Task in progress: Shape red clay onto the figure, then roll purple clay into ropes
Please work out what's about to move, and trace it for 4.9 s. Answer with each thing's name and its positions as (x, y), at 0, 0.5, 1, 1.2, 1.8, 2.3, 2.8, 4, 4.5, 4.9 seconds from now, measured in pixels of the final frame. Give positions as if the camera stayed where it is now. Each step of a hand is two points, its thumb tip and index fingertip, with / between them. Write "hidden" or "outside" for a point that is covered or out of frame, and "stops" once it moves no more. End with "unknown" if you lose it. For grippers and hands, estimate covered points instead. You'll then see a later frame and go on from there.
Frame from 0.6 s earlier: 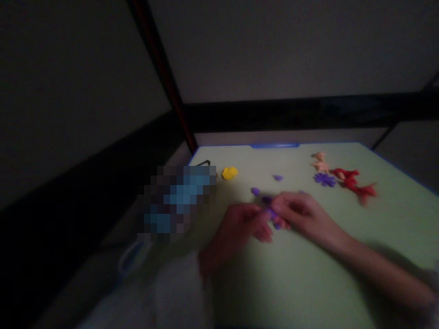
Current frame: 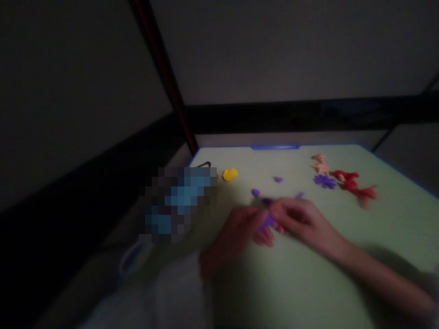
purple clay piece: (268, 221) (270, 221) (273, 214) (274, 216) (272, 217) (275, 221) (275, 216) (272, 219) stops
left hand: (270, 211)/(275, 230) (271, 214)/(274, 234) (272, 214)/(273, 230) (273, 218)/(274, 233) (272, 218)/(272, 233) (273, 219)/(273, 235) (274, 220)/(274, 236) (276, 222)/(274, 236) (271, 213)/(278, 235) (270, 214)/(277, 236)
right hand: (269, 212)/(280, 226) (270, 206)/(275, 220) (275, 202)/(280, 220) (270, 204)/(279, 221) (272, 206)/(276, 213) (271, 210)/(270, 214) (269, 213)/(277, 224) (272, 209)/(281, 224) stops

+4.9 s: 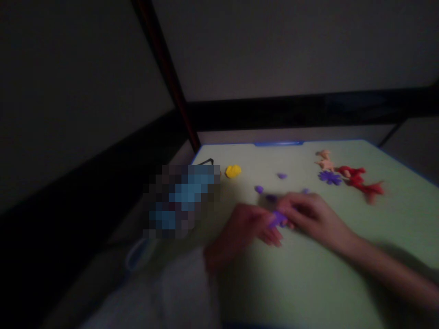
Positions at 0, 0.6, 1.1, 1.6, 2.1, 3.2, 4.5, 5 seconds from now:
purple clay piece: (276, 219) (276, 217) (273, 221) (274, 218) (274, 218) (274, 211) (273, 214) (274, 208)
left hand: (273, 212)/(280, 234) (275, 222)/(278, 233) (280, 227)/(278, 233) (281, 229)/(281, 231) (274, 228)/(276, 234) (271, 209)/(273, 225) (274, 220)/(274, 219) (269, 210)/(270, 217)
right hand: (276, 210)/(283, 223) (275, 209)/(284, 223) (275, 212)/(281, 226) (275, 209)/(282, 224) (275, 211)/(281, 225) (275, 202)/(280, 214) (275, 216)/(280, 221) (277, 202)/(280, 212)

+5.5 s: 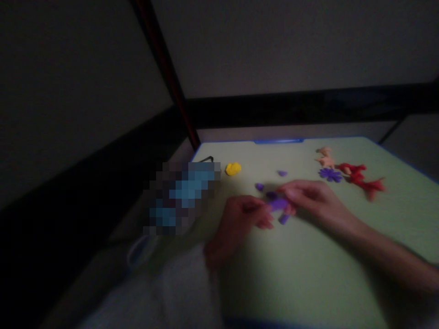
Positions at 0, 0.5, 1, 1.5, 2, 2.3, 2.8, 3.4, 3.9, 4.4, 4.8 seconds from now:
purple clay piece: (277, 205) (271, 210) (274, 208) (273, 214) (278, 215) (278, 217) (276, 219) stops
left hand: (273, 207)/(271, 214) (266, 198)/(270, 206) (271, 203)/(273, 210) (273, 206)/(279, 227) (277, 214)/(279, 232) (278, 215)/(280, 231) (277, 216)/(279, 232) (275, 206)/(283, 231) (284, 217)/(282, 233) (276, 206)/(284, 228) (280, 210)/(285, 228)
right hand: (280, 198)/(277, 200) (278, 204)/(283, 210) (279, 208)/(279, 205) (277, 210)/(276, 209) (274, 206)/(283, 222) (274, 212)/(284, 226) (274, 215)/(280, 224) (279, 209)/(277, 212) (279, 210)/(277, 210) (278, 205)/(279, 207) (277, 202)/(279, 206)

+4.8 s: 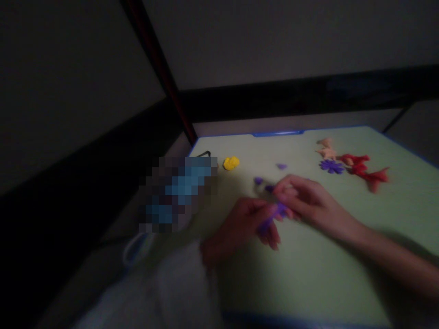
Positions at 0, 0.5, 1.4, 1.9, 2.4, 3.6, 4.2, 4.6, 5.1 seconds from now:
purple clay piece: (273, 216) (272, 218) (274, 218) (272, 204) (264, 201) (250, 244) (256, 243) (260, 242) (264, 241)
left hand: (279, 204)/(285, 222) (279, 206)/(281, 223) (284, 211)/(280, 226) (275, 197)/(277, 209) (270, 205)/(271, 198) (248, 262)/(255, 232) (286, 314)/(264, 239) (287, 300)/(266, 229) (243, 245)/(248, 235)
right hand: (276, 196)/(278, 200) (276, 202)/(277, 200) (278, 197)/(276, 196) (276, 206)/(277, 204) (275, 200)/(280, 202) (267, 279)/(256, 234) (269, 281)/(257, 239) (267, 275)/(257, 230) (292, 258)/(283, 251)

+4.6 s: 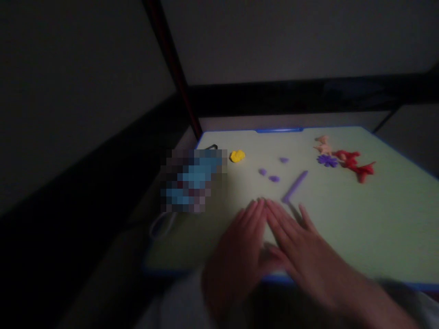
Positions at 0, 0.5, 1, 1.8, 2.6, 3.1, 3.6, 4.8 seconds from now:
left hand: (288, 266)/(269, 212) (249, 226)/(253, 218) (242, 230)/(245, 219) (253, 247)/(254, 225) (259, 243)/(264, 224) (274, 245)/(271, 213) (270, 256)/(272, 221) (257, 245)/(258, 224)
right hand: (271, 248)/(263, 211) (292, 234)/(284, 230) (294, 231)/(285, 222) (274, 261)/(261, 223) (273, 261)/(261, 224) (280, 246)/(269, 212) (278, 260)/(270, 218) (273, 253)/(262, 217)

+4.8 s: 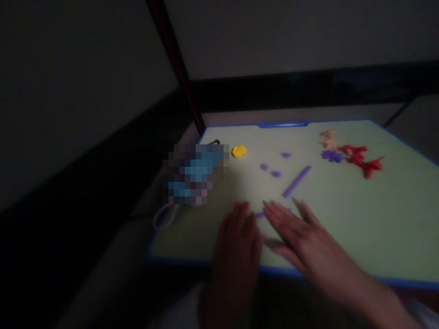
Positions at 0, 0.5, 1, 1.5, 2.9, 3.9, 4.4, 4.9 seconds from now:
purple clay piece: (261, 215) (263, 213) (263, 208) (269, 206) (272, 205) (267, 214) (268, 212) hidden
long purple stick: (297, 181) (297, 181) (297, 181) (297, 181) (297, 181) (297, 181) (297, 181) (306, 178)
left hand: (257, 238)/(258, 218) (256, 228)/(258, 214) (252, 220)/(255, 221) (275, 256)/(268, 206) (277, 255)/(271, 213) (268, 243)/(268, 211) (269, 245)/(268, 211) (300, 263)/(285, 204)
right hand: (272, 246)/(262, 212) (277, 243)/(267, 209) (303, 228)/(295, 208) (300, 229)/(289, 210) (278, 251)/(265, 209) (277, 241)/(269, 205) (279, 233)/(275, 198) (297, 224)/(298, 187)

